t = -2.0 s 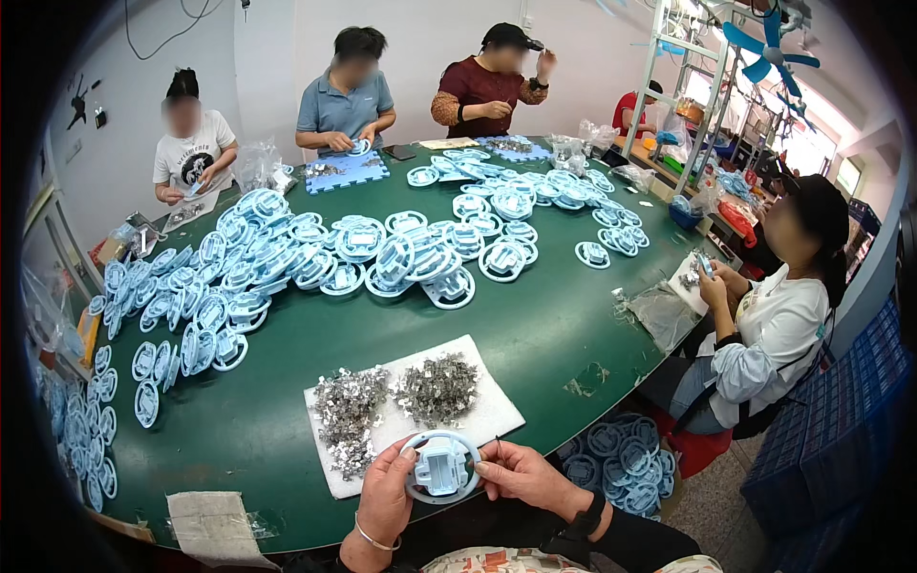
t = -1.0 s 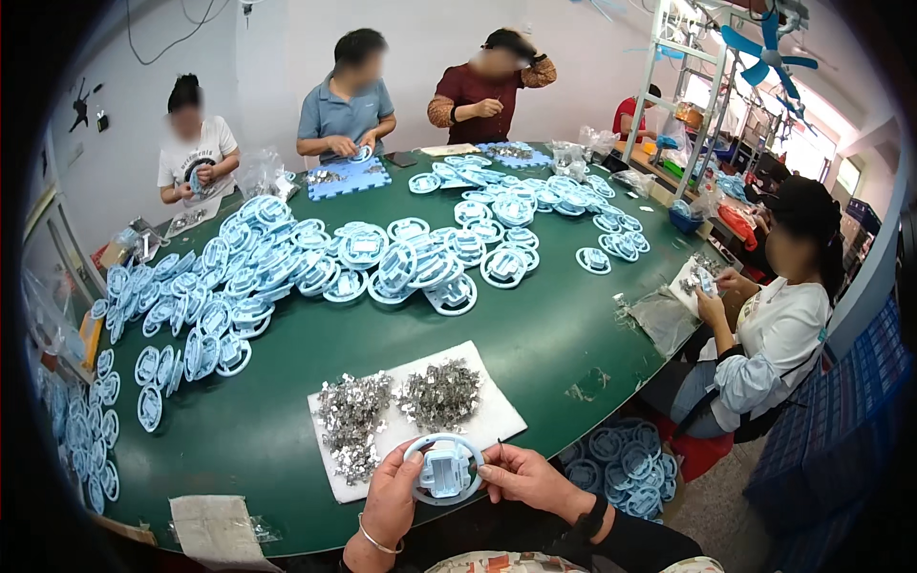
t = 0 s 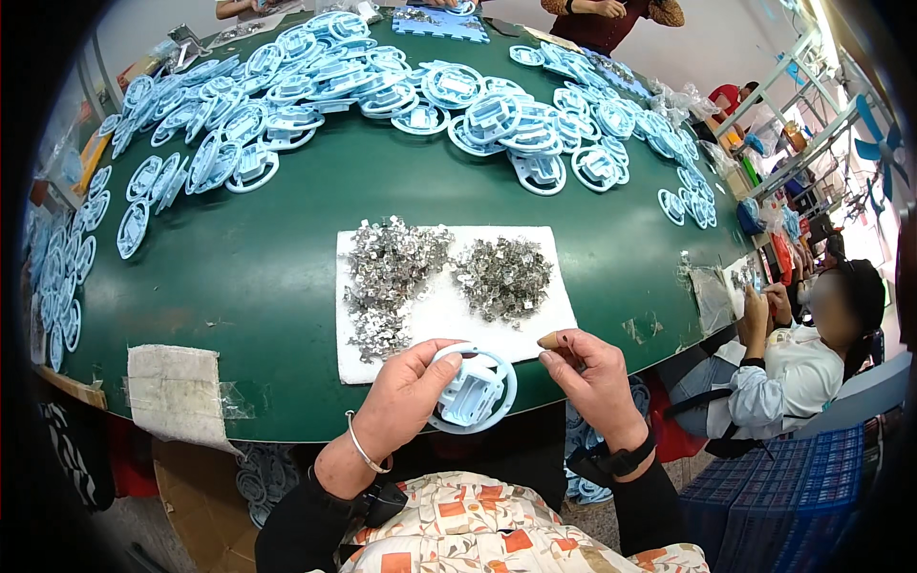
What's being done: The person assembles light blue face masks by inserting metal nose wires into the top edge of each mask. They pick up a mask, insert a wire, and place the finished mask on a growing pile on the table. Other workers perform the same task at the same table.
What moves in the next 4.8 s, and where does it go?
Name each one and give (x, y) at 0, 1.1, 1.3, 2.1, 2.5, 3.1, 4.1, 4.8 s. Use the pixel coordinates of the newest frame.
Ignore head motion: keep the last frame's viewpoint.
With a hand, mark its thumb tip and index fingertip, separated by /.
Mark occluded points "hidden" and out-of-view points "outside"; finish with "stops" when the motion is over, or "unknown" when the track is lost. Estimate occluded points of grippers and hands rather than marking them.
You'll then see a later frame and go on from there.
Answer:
light blue round plastic part: (470, 388) (471, 398) (469, 392) (480, 389) (484, 380) (472, 318) (499, 381) (479, 354)
thin metal pick tool: (556, 351) (426, 287) (471, 284) hidden hidden (583, 333) (577, 351) (520, 340)
small metal clip: hidden hidden (454, 299) (485, 342) (498, 335) (550, 357) hidden hidden
left hand: (457, 358)/(472, 349) (460, 367)/(475, 363) (457, 361)/(472, 347) (476, 344)/(477, 345) (492, 344)/(489, 340) (443, 293)/(441, 259) (506, 389)/(498, 340) (487, 351)/(472, 313)
right hand: (545, 355)/(546, 345) (443, 296)/(442, 285) (468, 305)/(474, 297) (500, 348)/(502, 340) (507, 347)/(508, 342) (553, 353)/(551, 351) (556, 382)/(558, 378) (519, 346)/(531, 340)

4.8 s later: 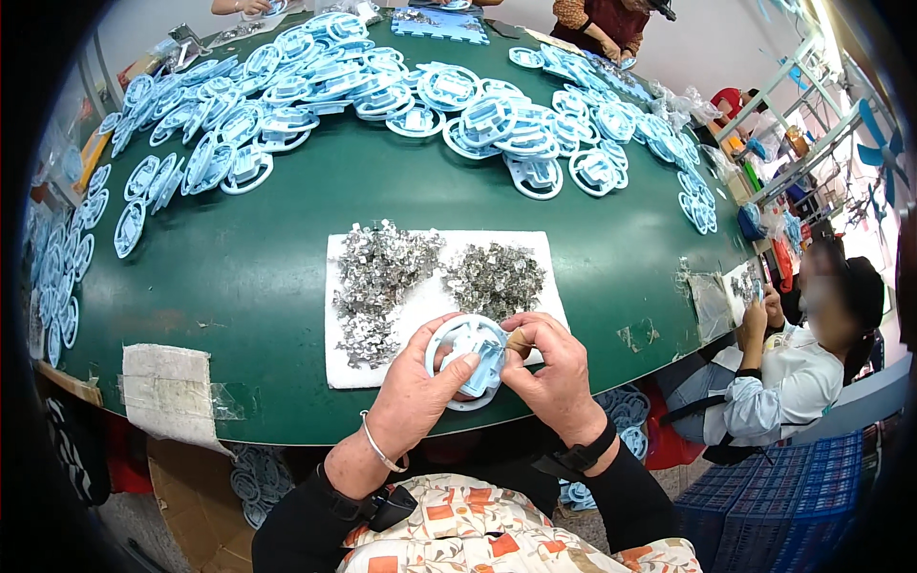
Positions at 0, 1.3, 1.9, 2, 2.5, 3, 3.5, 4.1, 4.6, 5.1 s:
light blue round plastic part: (468, 361) (467, 365) (470, 368) (472, 371) stops
thin metal pick tool: (510, 348) (510, 353) (513, 357) (517, 359) (528, 342) (518, 362) (515, 365) hidden hidden (527, 334)
left hand: (476, 359)/(462, 320) (471, 357)/(459, 320) (474, 355)/(475, 351) (475, 353)/(477, 354) (477, 354)/(480, 356) (479, 369)/(467, 325) (478, 367)/(462, 325) (482, 372)/(464, 332) (480, 370)/(460, 329) (477, 372)/(468, 329)
right hand: (509, 354)/(521, 349) (506, 364)/(511, 355) (511, 365)/(518, 357) (515, 361)/(522, 351) (503, 356)/(508, 344) (513, 365)/(522, 357) (511, 365)/(517, 357) (521, 368)/(504, 343) (520, 366)/(504, 334) (522, 359)/(515, 341)

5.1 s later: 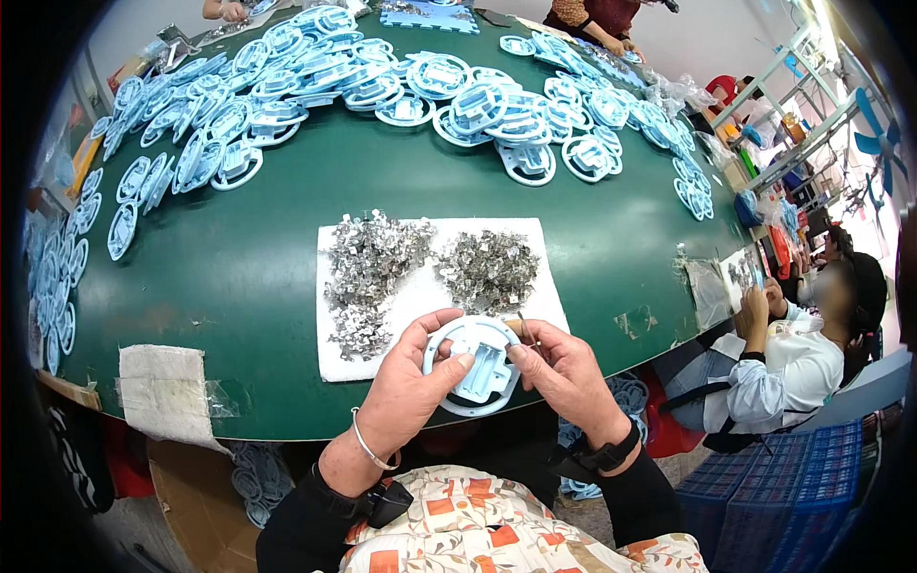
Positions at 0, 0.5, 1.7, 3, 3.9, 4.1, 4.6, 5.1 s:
light blue round plastic part: (471, 365) (460, 364) (471, 376) (419, 370) (465, 409) (462, 412) (469, 404) (468, 394)
thin metal pick tool: (521, 322) (507, 327) (524, 335) hidden (551, 345) (508, 326) (515, 342) (534, 349)
small metal clip: hidden hidden hidden hidden (501, 321) (498, 318) (484, 347) (505, 358)
left hand: (472, 362)/(461, 319) (471, 363)/(460, 325) (469, 370)/(468, 325) (424, 343)/(472, 326) (464, 386)/(465, 380) (457, 383)/(460, 379) (479, 363)/(473, 359) (469, 351)/(475, 345)
right hand: (517, 347)/(510, 329) (519, 349)/(516, 332) (515, 358)/(501, 348) (455, 417)/(438, 380) (535, 349)/(534, 333) (516, 333)/(515, 320) (491, 354)/(499, 344) (516, 363)/(517, 359)

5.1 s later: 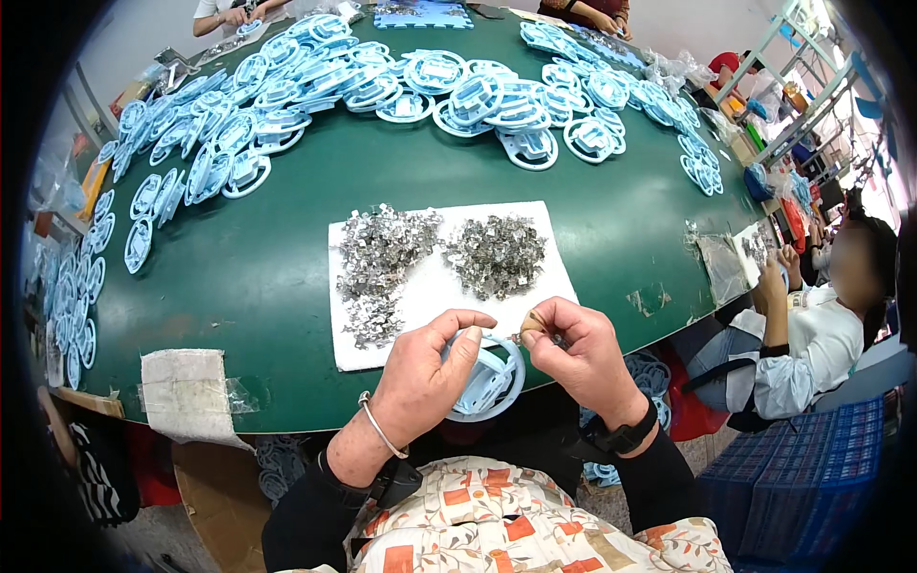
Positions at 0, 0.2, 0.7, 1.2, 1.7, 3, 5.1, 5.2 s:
light blue round plastic part: (481, 377) (476, 370) (470, 368) (476, 374) (491, 387) (483, 413) (443, 398) (442, 391)
thin metal pick tool: (545, 328) (530, 350) (484, 362) (530, 330) (544, 321) (544, 316) (476, 318) (487, 312)
left hand: (480, 333)/(487, 328) (463, 324)/(475, 320) (458, 321)/(468, 316) (463, 330)/(480, 322) (483, 368)/(487, 321) (456, 373)/(487, 364) (448, 360)/(449, 346) (444, 357)/(444, 336)
right hand: (528, 343)/(529, 340) (524, 353)/(526, 347) (503, 355)/(505, 347) (506, 340)/(500, 344) (519, 336)/(505, 355) (508, 345)/(494, 317) (490, 365)/(495, 361) (495, 363)/(498, 358)

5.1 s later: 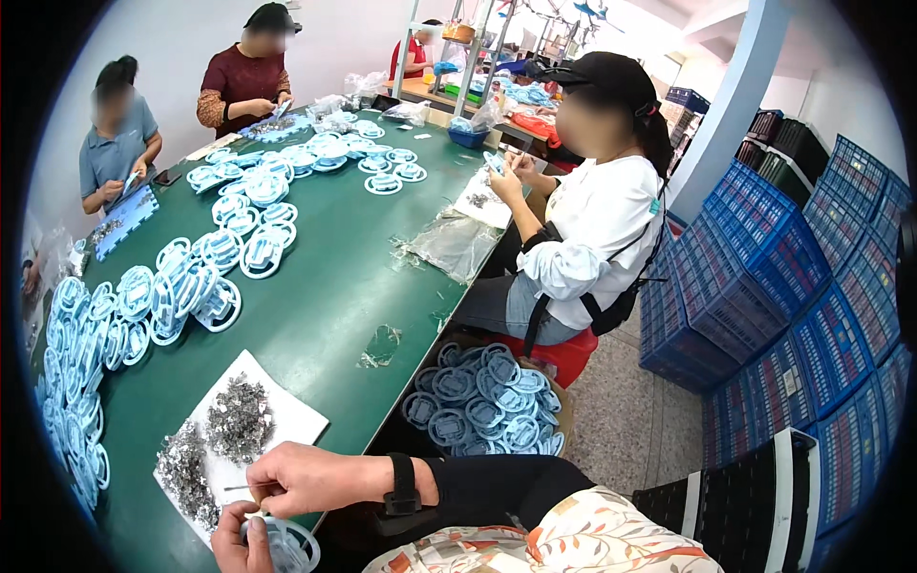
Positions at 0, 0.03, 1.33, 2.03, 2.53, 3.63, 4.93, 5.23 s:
light blue round plastic part: (284, 546) (280, 541) (274, 502) (279, 504) (274, 506) (274, 509) (272, 520) (260, 527)
thin metal pick tool: (239, 487) (241, 479) (271, 468) (266, 480) hidden hidden (286, 459) (270, 475)
left hand: (259, 521)/(258, 509) (256, 521)/(250, 504) (277, 513)/(250, 482) (271, 505)/(255, 481) (275, 505)/(259, 480) (269, 505)/(256, 482) (256, 507)/(262, 476) (252, 524)/(272, 489)
right hand: (274, 510)/(279, 503) (274, 507)/(279, 501) (271, 490)/(271, 483) (273, 492)/(268, 485) (272, 485)/(255, 475) (287, 491)/(270, 482) (279, 484)/(274, 481) (267, 506)/(259, 482)

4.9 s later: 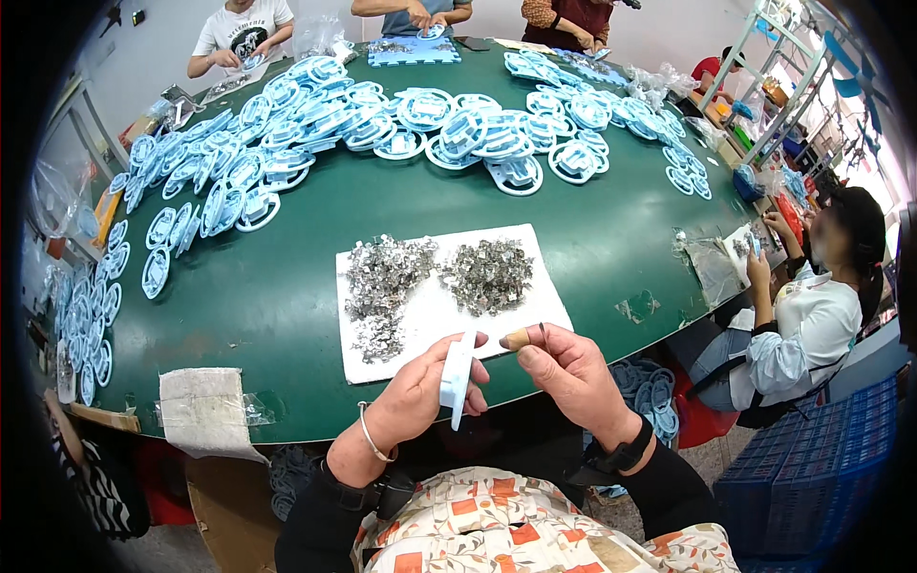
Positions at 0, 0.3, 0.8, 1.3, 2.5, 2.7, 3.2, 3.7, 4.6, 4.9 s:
light blue round plastic part: (458, 377) (449, 376) (424, 371) (231, 510) hidden hidden hidden hidden hidden hidden
light blue round plastic part: (463, 135) (463, 135) (463, 135) (463, 135) (463, 131) (458, 143) (430, 161) (496, 346) (482, 376) (476, 381)
thin metal pick tool: (545, 337) (508, 339) (530, 319) (565, 305) (551, 308) (550, 307) (546, 305) (548, 309) (553, 317) (459, 299)
left hand: (462, 356)/(482, 334) (455, 369)/(490, 351) (411, 355)/(486, 351) (225, 492)/(234, 458) (454, 168)/(463, 119) (446, 170)/(466, 133) (422, 166)/(443, 131) (481, 375)/(529, 310) (475, 385)/(470, 358) (464, 385)/(464, 352)
right hand: (520, 353)/(505, 347) (479, 363)/(486, 337) (518, 330)/(494, 336) (553, 312)/(536, 320) (545, 309)/(538, 305) (544, 309)/(538, 304) (543, 301)/(536, 299) (513, 327)/(487, 331) (538, 330)/(535, 314) (472, 307)/(472, 300)

